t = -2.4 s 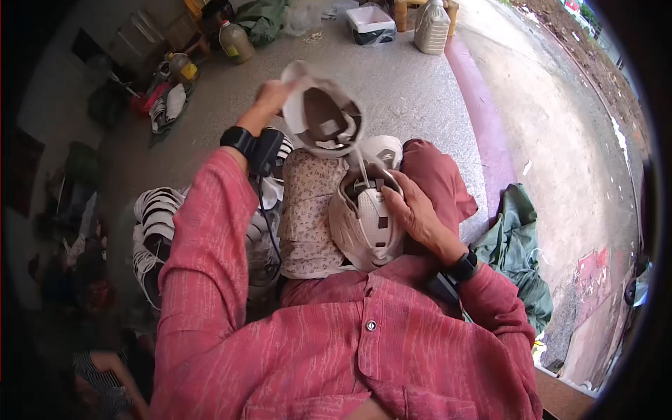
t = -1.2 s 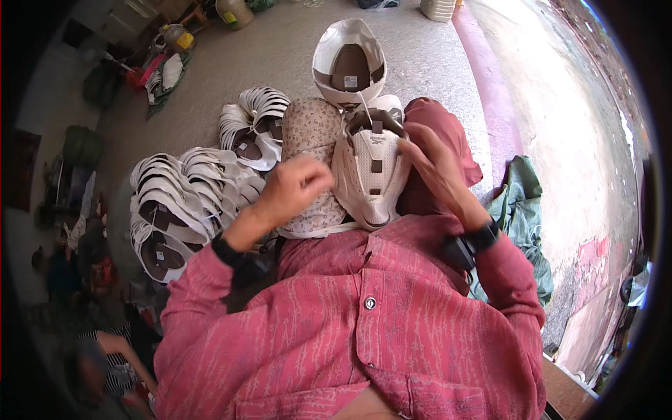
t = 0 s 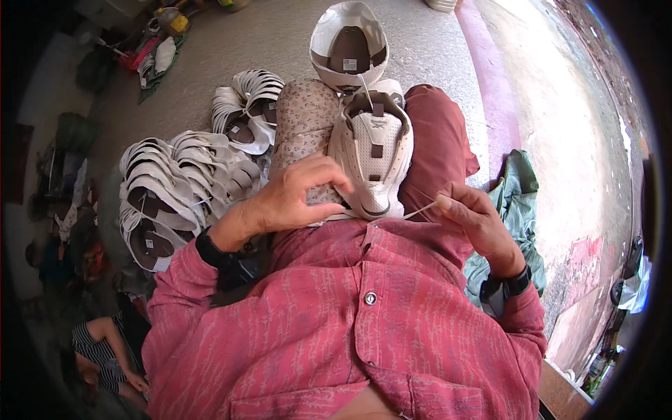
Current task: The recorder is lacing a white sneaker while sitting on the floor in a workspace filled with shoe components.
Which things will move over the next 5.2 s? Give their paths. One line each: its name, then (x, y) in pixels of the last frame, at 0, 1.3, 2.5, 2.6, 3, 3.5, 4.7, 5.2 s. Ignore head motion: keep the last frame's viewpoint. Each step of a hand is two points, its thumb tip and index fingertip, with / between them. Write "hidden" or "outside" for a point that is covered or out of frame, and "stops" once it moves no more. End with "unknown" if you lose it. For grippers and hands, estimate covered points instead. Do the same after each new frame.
flat white shoelace: (391, 219) (368, 204) (375, 203) (376, 204) (374, 206) (370, 205) stops
left hand: (338, 208)/(346, 186) (130, 202)/(133, 193) (345, 93)/(349, 86) (343, 97)/(347, 88) (312, 100)/(324, 94) (364, 180)/(364, 169) stops
right hand: (441, 201)/(439, 213) (582, 195)/(578, 185) (366, 74)/(367, 73) (374, 77)/(370, 76) (420, 145)/(418, 131) (391, 186)/(393, 182) (389, 178)/(389, 174) (385, 178)/(387, 175)

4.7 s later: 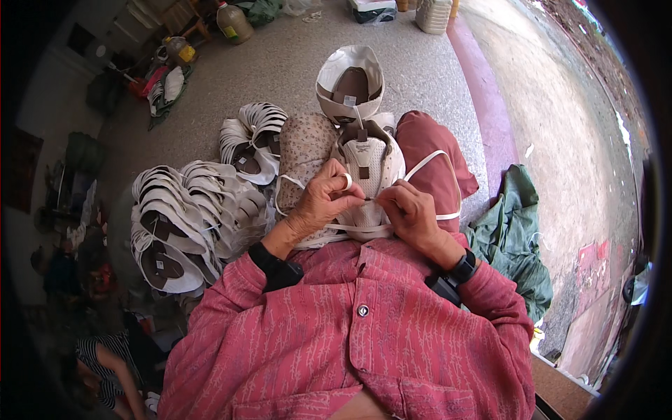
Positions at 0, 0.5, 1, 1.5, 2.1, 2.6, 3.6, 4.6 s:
flat white shoelace: (364, 229) (364, 228) (364, 227) (363, 227) (365, 226) (368, 227) (373, 201) (370, 196)
left hand: (361, 206)/(359, 197) (360, 204)/(358, 197) (359, 204)/(357, 197) (359, 205)/(359, 194) (355, 205)/(353, 191) (358, 200)/(352, 191) (322, 198)/(316, 184) (115, 227)/(116, 223)
right hand: (384, 202)/(383, 198) (380, 202)/(381, 199) (381, 205)/(383, 201) (377, 206)/(380, 200) (378, 202)/(378, 197) (381, 201)/(377, 196) (463, 226)/(456, 222) (560, 239)/(559, 230)

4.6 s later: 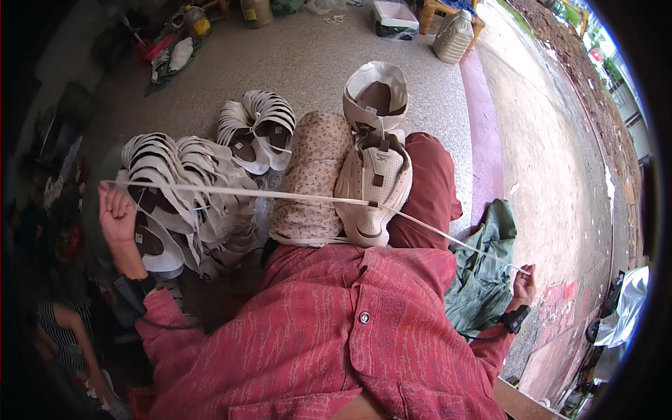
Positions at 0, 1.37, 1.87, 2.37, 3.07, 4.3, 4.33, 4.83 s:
flat white shoelace: (371, 204) (368, 205) (378, 210) (378, 209) (372, 204) (371, 203) (370, 203) (357, 199)
left hand: (98, 195)/(101, 191) (350, 207)/(349, 203) (380, 197)/(381, 195) (379, 200)/(379, 199) (382, 187)/(385, 184) (376, 171)/(378, 170) (373, 164)/(374, 165) (331, 200)/(337, 186)
right hand: (532, 267)/(532, 259) (393, 218)/(391, 216) (388, 220)/(385, 218) (384, 218)/(386, 217) (386, 217)/(385, 194) (388, 212)/(392, 201) (388, 213)/(392, 202) (376, 204)/(375, 197)

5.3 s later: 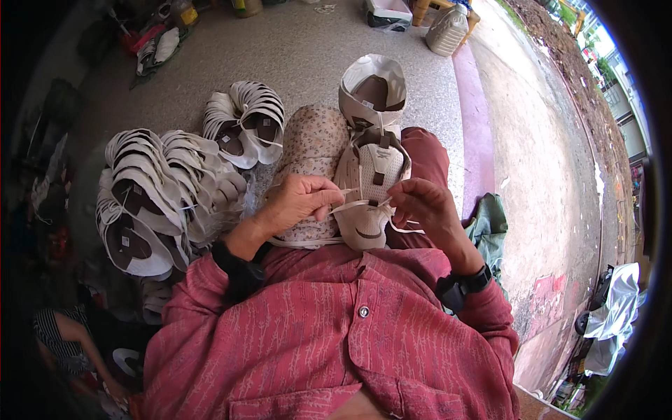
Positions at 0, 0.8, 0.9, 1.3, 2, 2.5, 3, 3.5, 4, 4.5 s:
flat white shoelace: (366, 203) (357, 207) (357, 206) (360, 207) (385, 216) (354, 210) (383, 209) (374, 206) (370, 206) (382, 210)
left hand: (335, 198)/(341, 202) (351, 206)/(344, 202) (349, 205)/(342, 203) (351, 205)/(342, 204) (357, 204)/(369, 184) (348, 206)/(351, 191) (358, 202)/(354, 191) (375, 168)/(384, 157) (381, 169)/(382, 178) (387, 172)/(387, 180)
right hand: (396, 197)/(389, 187) (379, 216)/(371, 205) (377, 215)/(370, 204) (378, 215)/(370, 206) (387, 192)/(380, 185) (372, 202)/(360, 201) (399, 185)/(393, 176) (395, 154)/(390, 152) (384, 154)/(380, 154) (389, 167)/(385, 157)

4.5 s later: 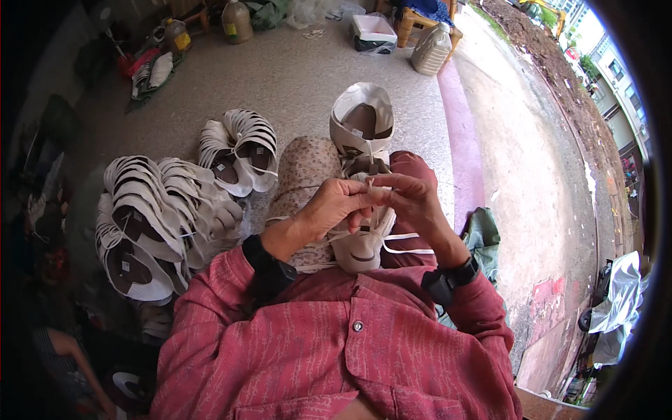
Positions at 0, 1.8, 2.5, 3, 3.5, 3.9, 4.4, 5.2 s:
flat white shoelace: (375, 232) (417, 185) (381, 196) (380, 200) (380, 198) (379, 197) (375, 193) (420, 220)
left hand: (378, 196)/(378, 204) (360, 237)/(374, 208) (389, 159)/(387, 181) (391, 169)/(385, 187) (394, 171)/(388, 185) (393, 167)/(386, 185) (365, 134)/(371, 158) (512, 223)/(484, 241)
right hand: (379, 192)/(376, 182) outside (402, 230)/(389, 219) (380, 233)/(379, 225) (389, 237)/(383, 226) (386, 238)/(387, 234) (384, 244)/(389, 244) (426, 179)/(418, 167)

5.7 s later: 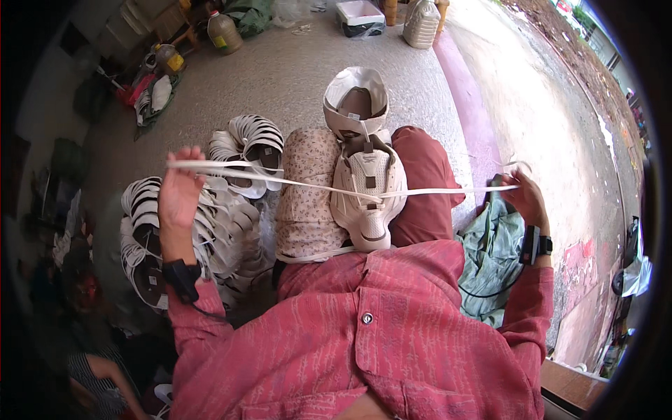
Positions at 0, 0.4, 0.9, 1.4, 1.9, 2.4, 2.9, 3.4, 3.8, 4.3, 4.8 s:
white sneaker upper with brown tabs: (369, 190) (369, 190) (371, 199) (370, 202) (369, 203) (366, 205) (366, 195) (367, 193) (371, 194) (367, 197) (362, 196)
flat white shoelace: (378, 196) (379, 198) (389, 199) (387, 205) (387, 204) (390, 206) (376, 198) (357, 194) (368, 201) (368, 204) (356, 189)
left hand: (168, 159)/(184, 151) (204, 203)/(202, 193) (382, 186)/(383, 177) (382, 197)/(383, 194) (382, 201)/(386, 195) (384, 199)/(385, 196) (305, 103)/(302, 104) (250, 154)/(249, 152) (347, 205)/(347, 188) (378, 182)/(364, 180) (338, 169)/(337, 177)
right hand: (520, 169)/(512, 174) (542, 205)/(538, 209) (417, 184)/(413, 172) (401, 211)/(399, 207) (396, 205)/(394, 207) (399, 207)/(399, 191) (391, 196)/(398, 191) (395, 187)/(392, 180) (393, 206)/(391, 200) (395, 206)/(399, 200) (380, 180)/(378, 175)

